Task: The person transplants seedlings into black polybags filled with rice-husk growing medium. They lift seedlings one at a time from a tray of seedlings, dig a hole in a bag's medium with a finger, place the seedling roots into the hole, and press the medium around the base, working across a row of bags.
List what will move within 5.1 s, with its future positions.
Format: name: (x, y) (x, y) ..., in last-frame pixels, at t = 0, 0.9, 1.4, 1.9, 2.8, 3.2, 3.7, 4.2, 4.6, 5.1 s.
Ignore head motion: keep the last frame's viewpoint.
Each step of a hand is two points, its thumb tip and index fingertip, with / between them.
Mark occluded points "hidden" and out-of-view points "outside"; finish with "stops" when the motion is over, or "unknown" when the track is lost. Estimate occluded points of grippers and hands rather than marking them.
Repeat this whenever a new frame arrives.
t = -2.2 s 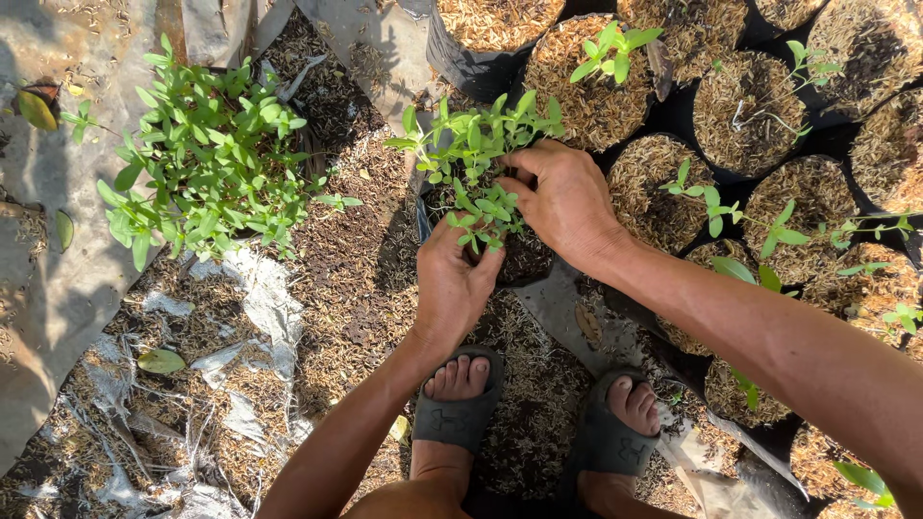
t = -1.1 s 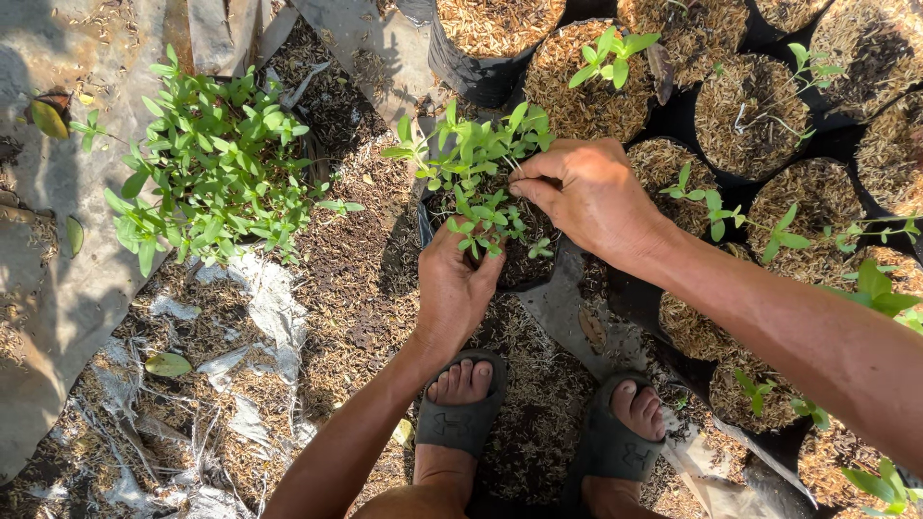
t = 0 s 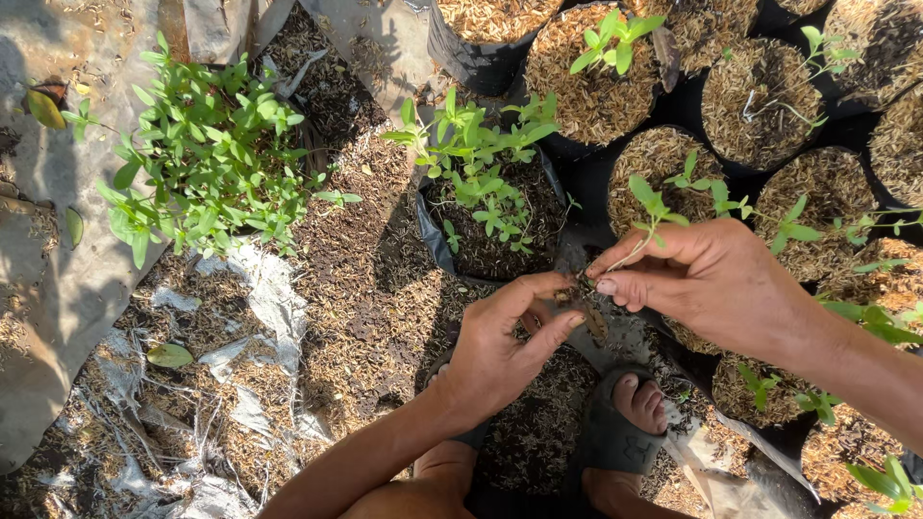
green seedling sprig with long leaves: (645, 223) (500, 282) (501, 278) (520, 276) (537, 234) (527, 228) (574, 238) (572, 291) outside outside
left hand: (582, 319)/(575, 278) (391, 295)/(400, 272) (412, 223)/(412, 222) (418, 222)/(438, 218) (479, 272)/(483, 255) (483, 272)/(486, 233) (500, 253)/(518, 250) (507, 273)/(512, 271) (595, 203)/(588, 145) (688, 57)/(746, 68)
right hand: (611, 285)/(599, 276) (474, 323)/(469, 311) (478, 320)/(471, 304) (496, 317)/(490, 308) (498, 272)/(495, 261) (502, 279)/(493, 259) (537, 269)/(526, 259) (521, 296)/(520, 284) (821, 165)/(816, 156) outside

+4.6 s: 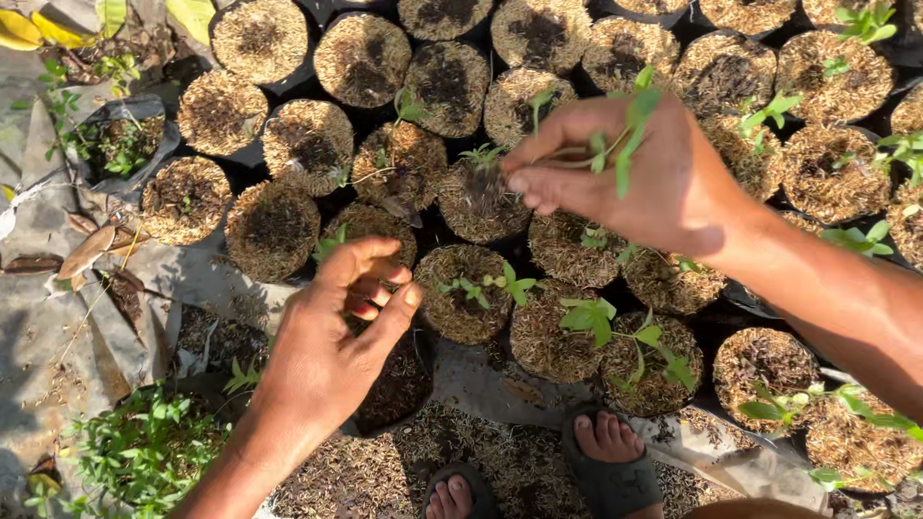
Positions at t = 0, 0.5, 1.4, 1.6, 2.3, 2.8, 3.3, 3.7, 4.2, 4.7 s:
green seedling sprig with long leaves: (613, 140) (662, 24) (550, 67) (544, 78) (508, 102) (518, 92) (545, 105) (543, 118) (534, 109) (534, 109)
left hand: (411, 301)/(392, 258) (471, 133)/(520, 110) (495, 151)/(525, 133) (486, 141)/(524, 125) (528, 125)/(521, 104) (531, 104)/(531, 96) (528, 112)/(530, 102) (522, 120)/(526, 107) (475, 121)/(496, 110) (483, 218)/(471, 195)
right hand: (528, 179)/(528, 172) (600, 47)/(604, 40) (528, 74)/(546, 62) (521, 98)/(540, 92) (541, 112)/(525, 103) (544, 146)/(553, 101) (550, 117)/(547, 106) (541, 115)/(538, 98) (530, 147)/(549, 94) (513, 213)/(504, 197)

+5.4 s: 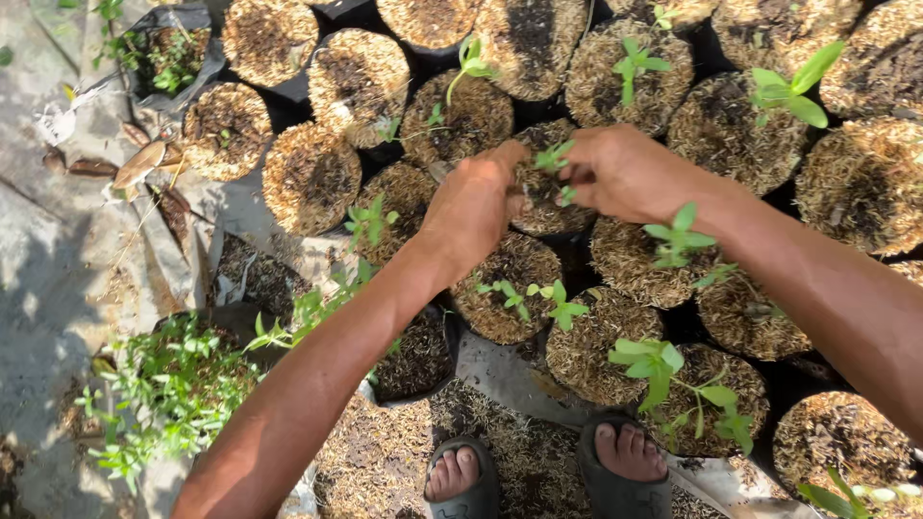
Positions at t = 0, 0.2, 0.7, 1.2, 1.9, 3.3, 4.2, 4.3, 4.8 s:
black polybag of seedlings: (404, 349) (404, 349) (404, 349) (382, 337) (296, 375) (328, 332) (334, 335) (335, 337) (305, 315)
left hand: (516, 206)/(523, 165) (430, 226)/(435, 191) (356, 419)/(351, 401) (331, 392)/(325, 399) (263, 394)/(268, 393) (281, 451)/(280, 418) (270, 332)/(261, 331) (272, 339)/(266, 330) (268, 366)/(265, 377)
right hand: (567, 199)/(565, 190) (586, 160)/(597, 153) (532, 292)/(504, 264) outside/(346, 480) outside/(197, 496) (150, 89)/(156, 87) (396, 329)/(376, 321) (392, 331)/(374, 320) (323, 275)/(297, 266)

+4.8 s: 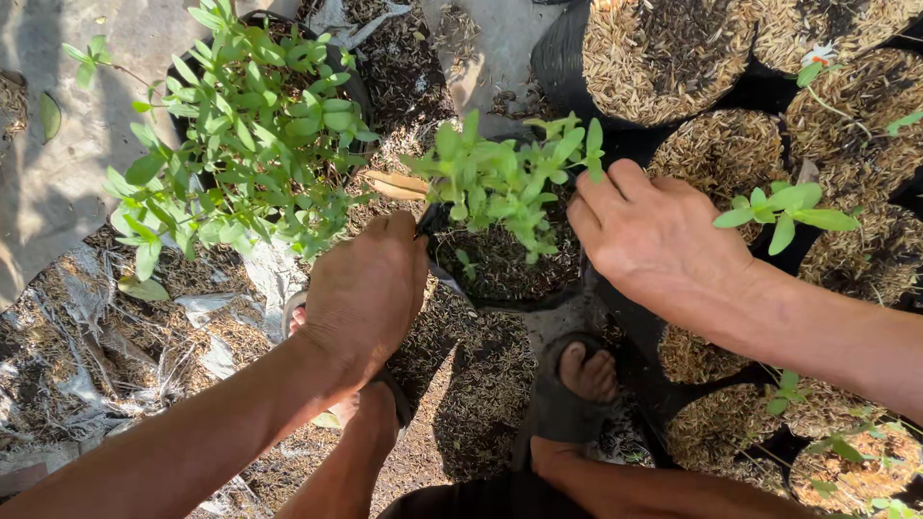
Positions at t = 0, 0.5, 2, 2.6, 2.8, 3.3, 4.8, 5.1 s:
black polybag of seedlings: (508, 231) (516, 247) stops
leafy green seedling: hidden (546, 148) (546, 148) (524, 169) (517, 160) (523, 150) (546, 161) (557, 156)
left hand: (422, 251)/(402, 254) (489, 275)/(543, 198) (496, 217)/(475, 196) (497, 159)/(490, 150) (496, 145)/(480, 144) (477, 155)/(471, 156) (517, 204)/(541, 98) (507, 197)/(530, 117)
right hand: (613, 241)/(588, 200) (572, 211)/(577, 201) (539, 203)/(526, 174) (539, 199)/(547, 179) (527, 196)/(552, 185) (519, 195)/(527, 166) (533, 191)/(533, 170) (533, 190)/(546, 181)

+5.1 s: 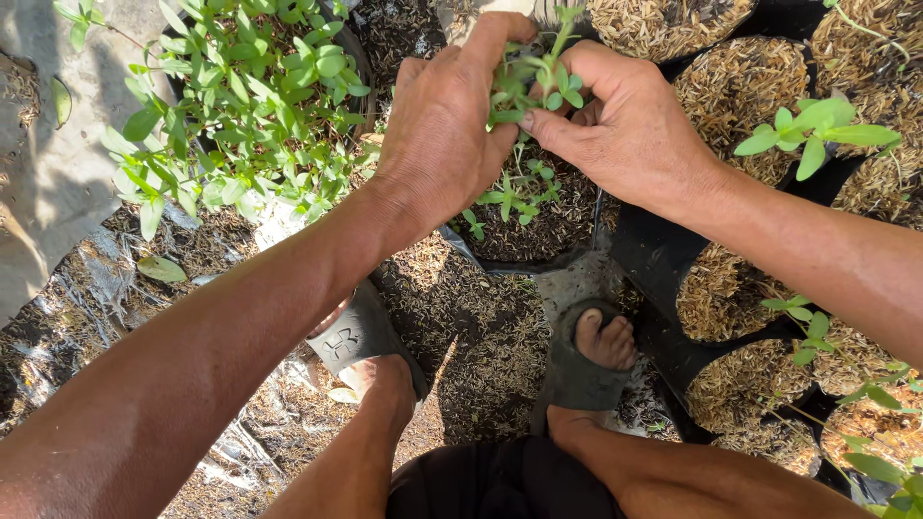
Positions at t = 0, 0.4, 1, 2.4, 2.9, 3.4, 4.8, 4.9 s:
leafy green seedling: (554, 81) (555, 99) (571, 96) outside outside outside outside outside
left hand: (504, 134)/(521, 36) (510, 120)/(525, 11) (517, 112)/(519, 36) (575, 27)/outside outside (568, 8)/outside outside outside
right hand: (530, 124)/(544, 112) (535, 128)/(539, 114) (545, 123)/(548, 112) outside outside outside outside outside

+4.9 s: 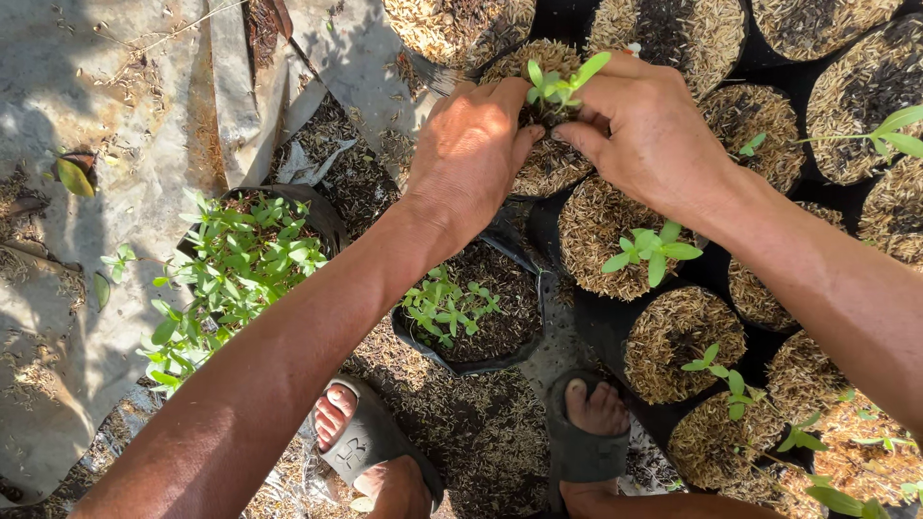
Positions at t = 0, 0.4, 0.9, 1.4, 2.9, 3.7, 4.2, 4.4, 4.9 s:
thin two-stemmed seedling sprig: hidden hidden (440, 222) (432, 228) (512, 185) (556, 181) (675, 196) (817, 119) outside
left hand: (529, 136)/(522, 102) (519, 137)/(507, 95) (440, 330)/(453, 284) (442, 344)/(432, 300) (454, 316)/(421, 267) (498, 273)/(501, 249) (572, 256)/(579, 235) (643, 215)/(657, 179) (623, 48)/(659, 13)
right hand: (562, 139)/(563, 109) (571, 124)/(580, 91) (496, 291)/(484, 269) (461, 261)/(448, 236) (503, 242)/(495, 230) (537, 259)/(514, 219) (616, 257)/(592, 234) (675, 188)/(680, 174) (833, 29)/(839, 20)

